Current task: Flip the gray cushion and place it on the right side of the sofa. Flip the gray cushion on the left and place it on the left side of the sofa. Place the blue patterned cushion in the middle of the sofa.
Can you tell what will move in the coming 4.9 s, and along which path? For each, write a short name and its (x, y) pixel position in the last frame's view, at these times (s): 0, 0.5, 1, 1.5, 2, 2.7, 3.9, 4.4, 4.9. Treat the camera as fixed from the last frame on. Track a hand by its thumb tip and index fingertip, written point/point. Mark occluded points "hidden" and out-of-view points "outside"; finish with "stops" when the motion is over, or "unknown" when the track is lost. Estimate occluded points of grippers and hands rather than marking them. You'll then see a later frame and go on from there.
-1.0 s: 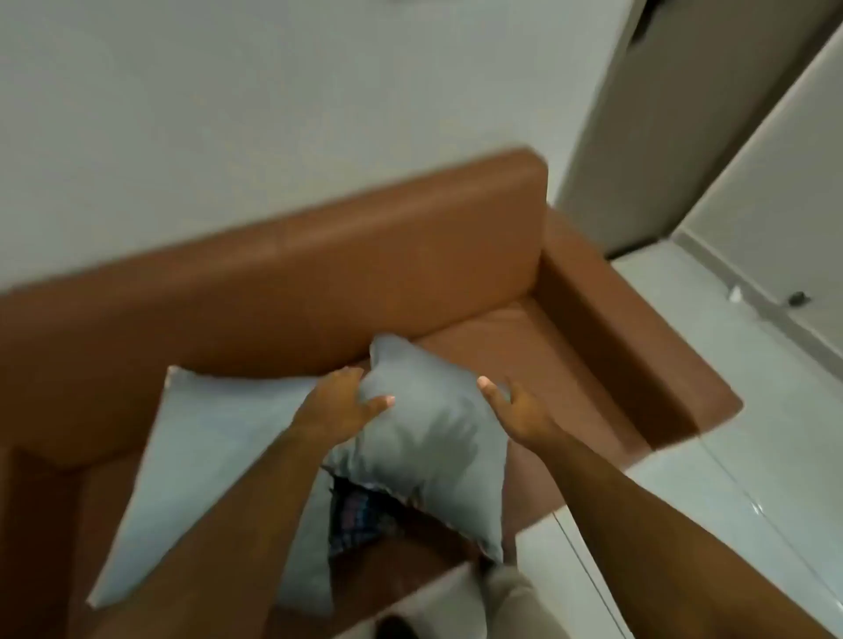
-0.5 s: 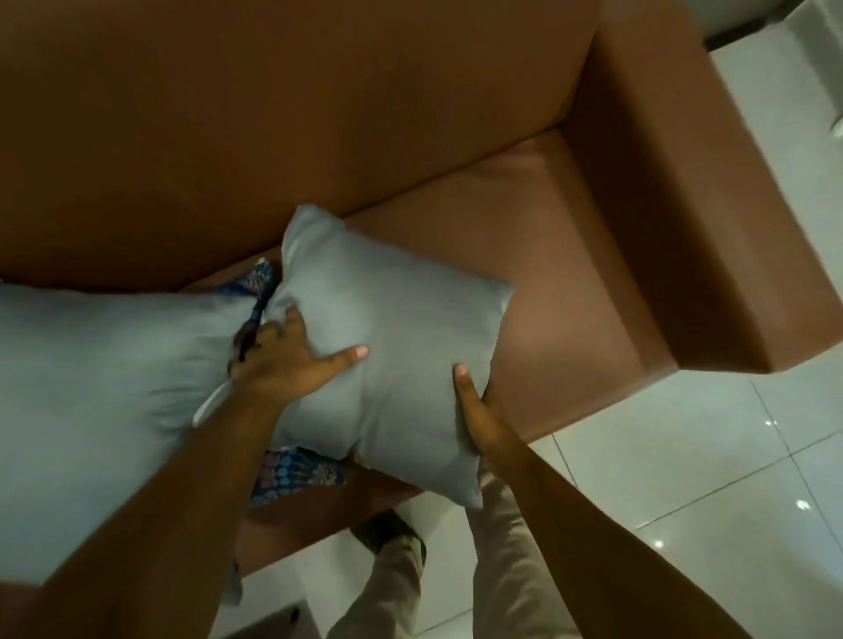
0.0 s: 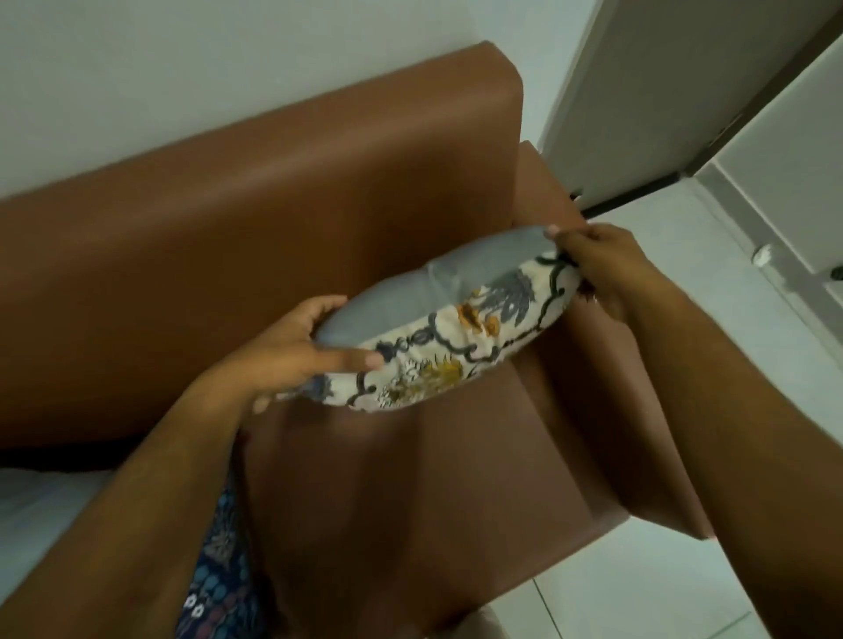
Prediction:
cream floral cushion with gray back: (441, 323) (436, 302) (462, 317) stops
cream floral cushion with gray back: (40, 520) (65, 567) (92, 616) (180, 560) outside outside outside stops
blue fan-patterned cushion: (217, 580) (217, 580) (217, 580) (217, 580) (217, 580) (217, 580) (232, 591) (205, 464) (197, 403)
left hand: (387, 370)/(352, 310) (359, 283)/(345, 251) outside outside outside outside outside/(53, 638) outside/(20, 498) outside/(11, 425)
right hand: (547, 226)/(554, 246) (540, 166)/(533, 186) (116, 497)/(170, 461) outside/(126, 542) outside outside (200, 527)/(271, 533) (206, 412)/(243, 398) (205, 359)/(246, 341)

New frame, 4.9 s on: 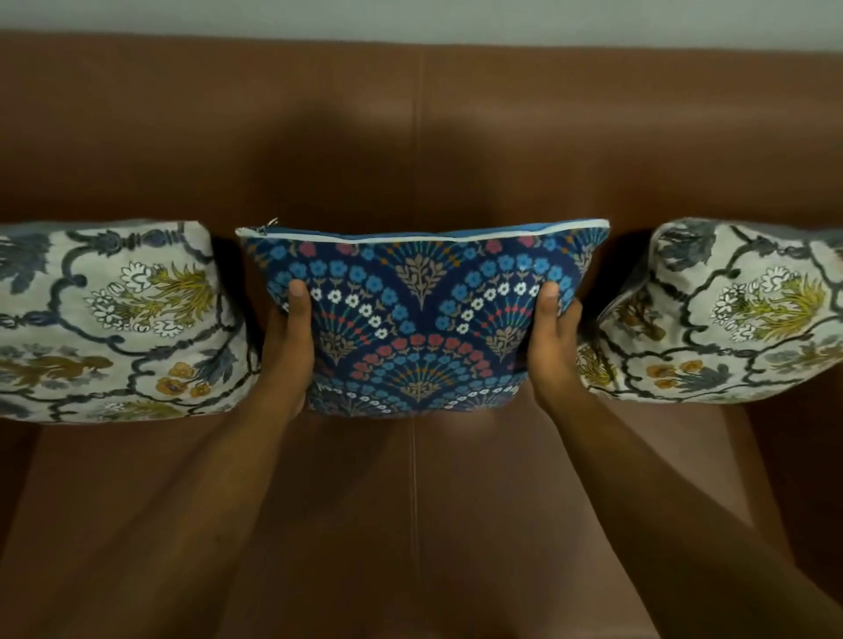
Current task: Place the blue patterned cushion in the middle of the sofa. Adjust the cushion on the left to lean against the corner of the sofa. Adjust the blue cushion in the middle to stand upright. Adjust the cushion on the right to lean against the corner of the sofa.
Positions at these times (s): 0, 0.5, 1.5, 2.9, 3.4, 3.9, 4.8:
cream floral cushion with gray back: (722, 316) (722, 316) (722, 316) (722, 316) (722, 316) (722, 316) outside
cream floral cushion with gray back: (116, 323) (116, 323) (12, 304) (55, 319) (55, 319) (55, 319) hidden
blue fan-patterned cushion: (421, 320) (462, 315) (462, 315) (430, 320) (380, 294) (364, 322) (364, 322)
left hand: (305, 283)/(298, 272) (122, 377)/(39, 303) outside (424, 320)/(359, 252) (337, 303)/(260, 290) (650, 393)/(598, 300) (832, 298)/(707, 256)
right hand: (545, 282)/(558, 279) (192, 391)/(247, 343) outside (502, 297)/(528, 287) (426, 238)/(472, 249) (715, 374)/(703, 382) outside

